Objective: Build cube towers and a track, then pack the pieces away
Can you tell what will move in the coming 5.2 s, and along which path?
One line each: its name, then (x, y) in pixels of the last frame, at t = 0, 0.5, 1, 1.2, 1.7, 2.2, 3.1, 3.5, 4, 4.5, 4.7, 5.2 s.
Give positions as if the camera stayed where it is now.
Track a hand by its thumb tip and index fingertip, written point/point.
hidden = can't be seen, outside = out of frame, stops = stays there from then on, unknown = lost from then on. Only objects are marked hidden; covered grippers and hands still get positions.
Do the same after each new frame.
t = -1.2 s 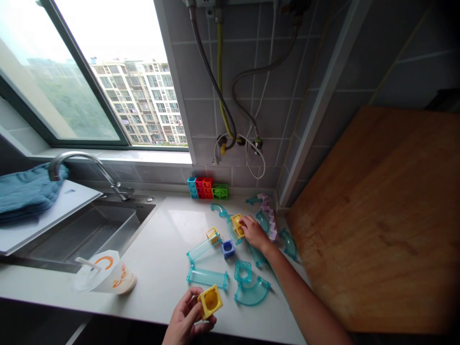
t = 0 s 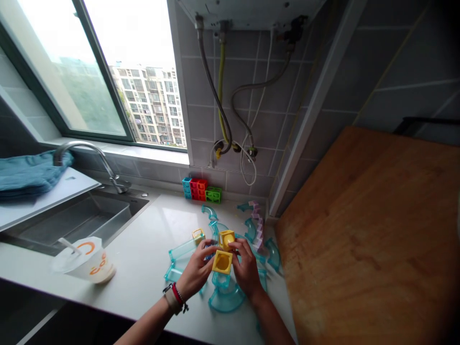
yellow cube block: (222, 263) (210, 259) (217, 260) (218, 254) (218, 236) (223, 233) (205, 260) (197, 264) (194, 264) (193, 260) (191, 263) (198, 261)
yellow cube block: (227, 238) (240, 238) (238, 238) (237, 241) (238, 240) (241, 244) (240, 248) (236, 252) (215, 275) (200, 276) (200, 276) (210, 269)
yellow cube block: (229, 248) (236, 252) (239, 249) (245, 245) (248, 247) (250, 258) (242, 267) (241, 271) (227, 295) (208, 298) (209, 297) (218, 284)
straight clear teal track: (216, 240) (207, 259) stops
left hand: (221, 254)/(227, 254) (207, 253)/(211, 253) (211, 252)/(215, 250) (213, 247)/(218, 244) (224, 238)/(224, 233) (226, 231)/(224, 227) (203, 254)/(206, 249) (194, 259)/(194, 251) (190, 257)/(189, 247) (192, 261)/(192, 249) (197, 268)/(194, 249) (206, 270)/(201, 248)
right hand: (233, 252)/(227, 247) (243, 246)/(242, 243) (244, 243)/(245, 241) (247, 241)/(245, 241) (250, 238)/(244, 236) (253, 244)/(248, 242) (245, 258)/(241, 249) (247, 258)/(239, 254) (216, 291)/(222, 268) (196, 292)/(205, 260) (197, 295)/(205, 261) (204, 294)/(211, 256)

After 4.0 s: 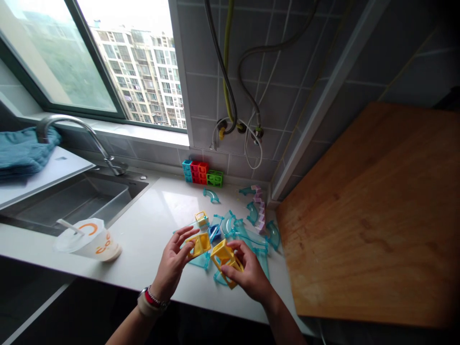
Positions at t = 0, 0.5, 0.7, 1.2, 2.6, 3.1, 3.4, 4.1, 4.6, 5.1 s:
yellow cube block: (200, 244) (199, 240) (196, 244) (203, 242) hidden (217, 177) (214, 175) (216, 175) (213, 175) (217, 174)
yellow cube block: (222, 255) (207, 256) (207, 257) (214, 253) hidden (220, 190) (217, 188) (215, 185) (216, 187) (219, 187)
yellow cube block: (233, 272) (214, 274) (216, 274) (224, 262) (224, 196) (237, 189) (241, 186) (226, 191) (229, 188) (232, 187)
left hand: (195, 239)/(193, 229) (198, 242)/(196, 231) (203, 248)/(198, 230) (212, 250)/(206, 230) unknown
right hand: (223, 269)/(228, 248) (203, 270)/(210, 241) (204, 272)/(210, 241) (210, 271)/(216, 237) (217, 203)/(223, 189) (238, 185)/(241, 180) (244, 182)/(244, 181) (230, 186)/(228, 195) (224, 189)/(236, 183) (229, 186)/(235, 184)

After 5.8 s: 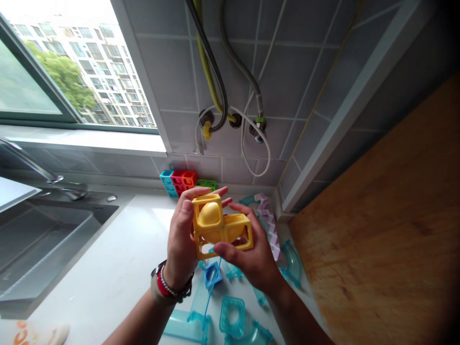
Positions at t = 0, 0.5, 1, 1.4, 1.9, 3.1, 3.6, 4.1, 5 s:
yellow cube block: (208, 213) (207, 216) (206, 215) (200, 222) (197, 213) (108, 185) (88, 189) (156, 194) (216, 212)
yellow cube block: (209, 241) (210, 246) (208, 245) (211, 239) (208, 234) (130, 206) (113, 210) (165, 225) (216, 244)
yellow cube block: (238, 233) (238, 236) (238, 238) (235, 247) (233, 240) (152, 185) (132, 189) (191, 217) (240, 244)
yellow cube block: (199, 258) (199, 258) (199, 258) (199, 258) (199, 258) (199, 258) (203, 225) (265, 202) (258, 207)
left hand: (188, 200)/(207, 193) (197, 204)/(205, 204) (190, 205)/(210, 197) (185, 253)/(208, 201) (202, 247)/(205, 189) (122, 180)/(134, 173) (101, 181)/(113, 175) (175, 211)/(173, 181) (235, 239)/(227, 198)
right hand: (214, 249)/(229, 210) (217, 246)/(231, 215) (215, 251)/(233, 215) (211, 264)/(233, 223) (210, 264)/(239, 211) unknown

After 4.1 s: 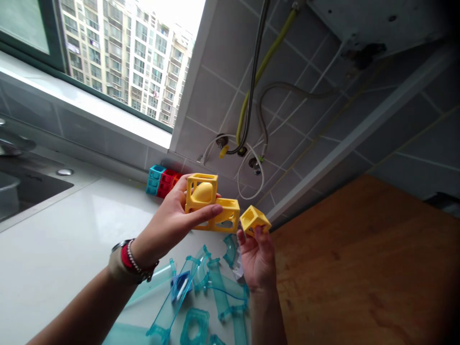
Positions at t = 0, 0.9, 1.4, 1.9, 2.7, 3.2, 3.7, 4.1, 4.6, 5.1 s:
yellow cube block: (202, 191) (232, 218) (235, 222) (240, 225) (242, 226) (256, 224) (254, 234) (255, 235) (257, 235) (260, 232)
yellow cube block: (203, 218) (229, 243) (228, 247) (233, 247) (235, 249) (250, 246) (250, 261) (252, 261) (253, 262) (255, 258)
yellow cube block: (227, 216) (246, 246) (245, 254) (252, 256) (253, 257) (270, 256) (272, 268) (274, 270) stops
yellow cube block: (254, 221) (312, 223) (332, 228) (344, 231) (333, 235) (305, 233) (290, 241) (288, 242) (287, 243) (293, 242)
left hand: (222, 208)/(212, 184) (244, 241)/(238, 209) (244, 245)/(238, 211) (233, 212)/(241, 215) (240, 217)/(235, 200) (235, 231)/(248, 204) (242, 269)/(245, 214) (243, 276)/(246, 214) (245, 276)/(246, 213) (253, 266)/(250, 207)
right hand: (258, 227)/(258, 221) (262, 226)/(259, 216) (252, 230)/(251, 216) (271, 227)/(257, 227) (272, 231)/(261, 221) (286, 268)/(280, 219) (285, 283)/(279, 233) (288, 283)/(282, 233) (291, 288)/(284, 235) (286, 283)/(285, 233)

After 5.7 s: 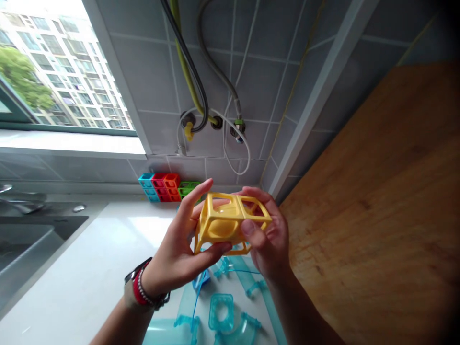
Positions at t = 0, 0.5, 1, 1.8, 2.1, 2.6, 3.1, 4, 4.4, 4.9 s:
yellow cube block: (220, 217) (211, 228) (201, 252) (208, 201) (208, 197) (205, 195) (205, 193) stops
yellow cube block: (213, 241) (211, 249) hidden hidden (212, 202) (205, 201) stops
yellow cube block: (241, 244) (245, 246) hidden hidden (220, 201) (213, 200) (212, 199) stops
yellow cube block: (253, 214) (247, 225) (243, 248) (218, 194) (216, 189) (213, 192) (213, 192) (215, 189) stops
small curved teal track: hidden hidden (234, 201) (234, 201) (234, 201) (234, 201) (234, 201) (234, 201) (232, 203) (222, 212)
left hand: (234, 262)/(210, 181) (236, 266)/(222, 203) (224, 273)/(211, 197) (236, 291)/(244, 259) outside/(252, 307) (239, 336)/(240, 288) outside/(239, 289) outside/(243, 305) outside/(242, 304) outside/(241, 305)
right hand: (240, 224)/(247, 193) (228, 254)/(244, 193) (216, 291)/(234, 220) unknown

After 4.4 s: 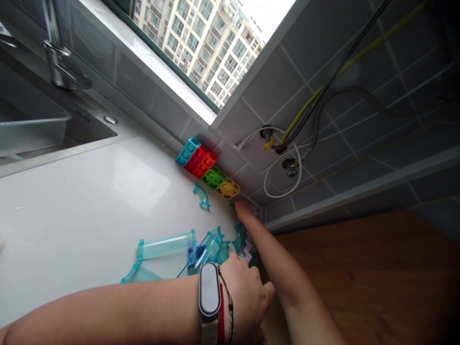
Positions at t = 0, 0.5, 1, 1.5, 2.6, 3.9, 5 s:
small curved teal track: (234, 207) (224, 209) (226, 199) (206, 182) hidden (274, 214) (274, 215)
small curved teal track: (202, 196) (202, 196) (202, 196) (202, 196) hidden (274, 221) (279, 219)
left hand: outside/(263, 295) outside/(261, 295) outside/(262, 295) (266, 320)/(254, 274) (286, 239)/(296, 214) (291, 214)/(270, 222) (279, 227)/(290, 204)
right hand: (233, 209)/(235, 204) (229, 213)/(223, 209) (226, 203)/(225, 197) (204, 190)/(205, 182) unknown

